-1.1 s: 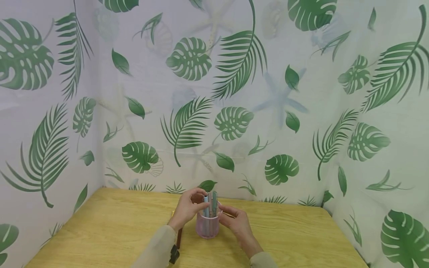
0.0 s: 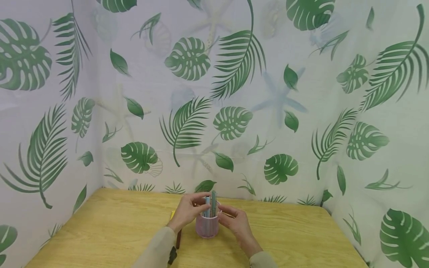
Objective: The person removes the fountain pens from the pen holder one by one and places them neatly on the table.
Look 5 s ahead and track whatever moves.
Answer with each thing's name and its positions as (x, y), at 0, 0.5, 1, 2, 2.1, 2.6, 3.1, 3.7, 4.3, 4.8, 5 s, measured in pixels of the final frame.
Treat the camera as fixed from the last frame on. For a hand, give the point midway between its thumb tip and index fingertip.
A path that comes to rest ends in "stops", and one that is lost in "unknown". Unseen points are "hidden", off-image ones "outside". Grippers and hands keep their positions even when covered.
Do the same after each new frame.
light blue fountain pen: (208, 213) (206, 207) (205, 202) (199, 195) (199, 195) (197, 195) (196, 194) (191, 199) (182, 205) (176, 209) (175, 211)
left hand: (218, 194) (214, 185) (210, 179) (203, 173) (203, 173) (203, 173) (201, 172) (198, 175) (191, 181) (187, 184) (186, 186)

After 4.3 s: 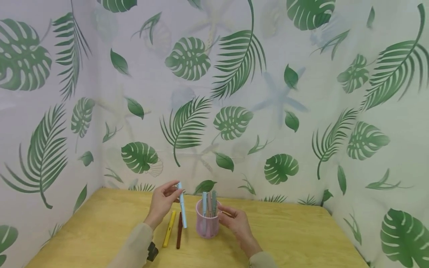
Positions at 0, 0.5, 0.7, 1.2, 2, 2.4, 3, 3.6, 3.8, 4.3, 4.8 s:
light blue fountain pen: (182, 205) (176, 209) (176, 211) (174, 215) (165, 223) (160, 220) (163, 228) (162, 229) (162, 228) stops
left hand: (191, 181) (187, 185) (186, 187) (186, 190) (179, 199) (177, 201) (176, 207) (176, 207) (176, 207) (176, 203) (179, 195)

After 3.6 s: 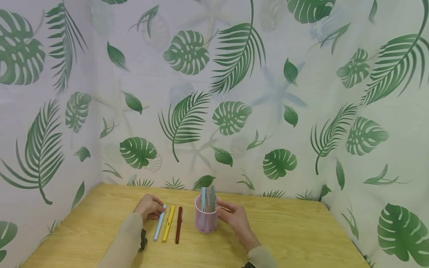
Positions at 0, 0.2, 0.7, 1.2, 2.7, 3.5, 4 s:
left hand: (176, 202) (175, 202) (175, 198) (178, 190) (203, 185) (209, 184) (211, 185)

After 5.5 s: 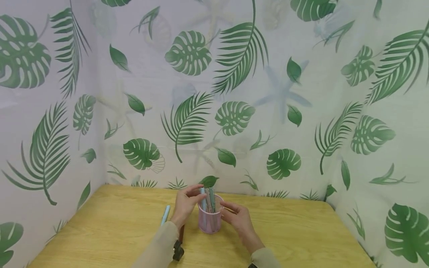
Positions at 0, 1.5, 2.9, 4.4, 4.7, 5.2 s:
light blue fountain pen: (204, 206) (202, 197) (199, 190) (193, 191) (191, 194) (183, 199)
left hand: (213, 185) (209, 174) (204, 167) (199, 169) (197, 171) (194, 175)

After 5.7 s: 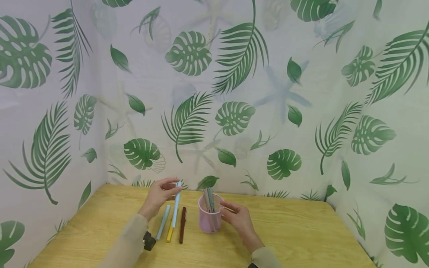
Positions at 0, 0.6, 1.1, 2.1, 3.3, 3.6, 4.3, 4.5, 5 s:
light blue fountain pen: (176, 205) (170, 211) (164, 214) (155, 221) stops
left hand: (190, 180) (185, 188) (179, 189) (172, 200) (173, 200) (172, 198) (178, 192) (182, 191) (193, 188)

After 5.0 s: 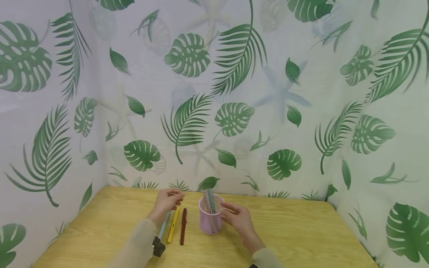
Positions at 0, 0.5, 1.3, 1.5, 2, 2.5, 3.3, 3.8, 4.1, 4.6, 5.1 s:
pale pink fountain pen: (208, 208) (208, 208) (208, 208) (208, 208) (208, 207) (209, 208) (206, 201) (206, 200) (204, 197) (203, 195) (198, 194)
left hand: (194, 189) (200, 185) (211, 186) (213, 187) (214, 188) (213, 188) (209, 178) (209, 177) (208, 176) (207, 173) (200, 171)

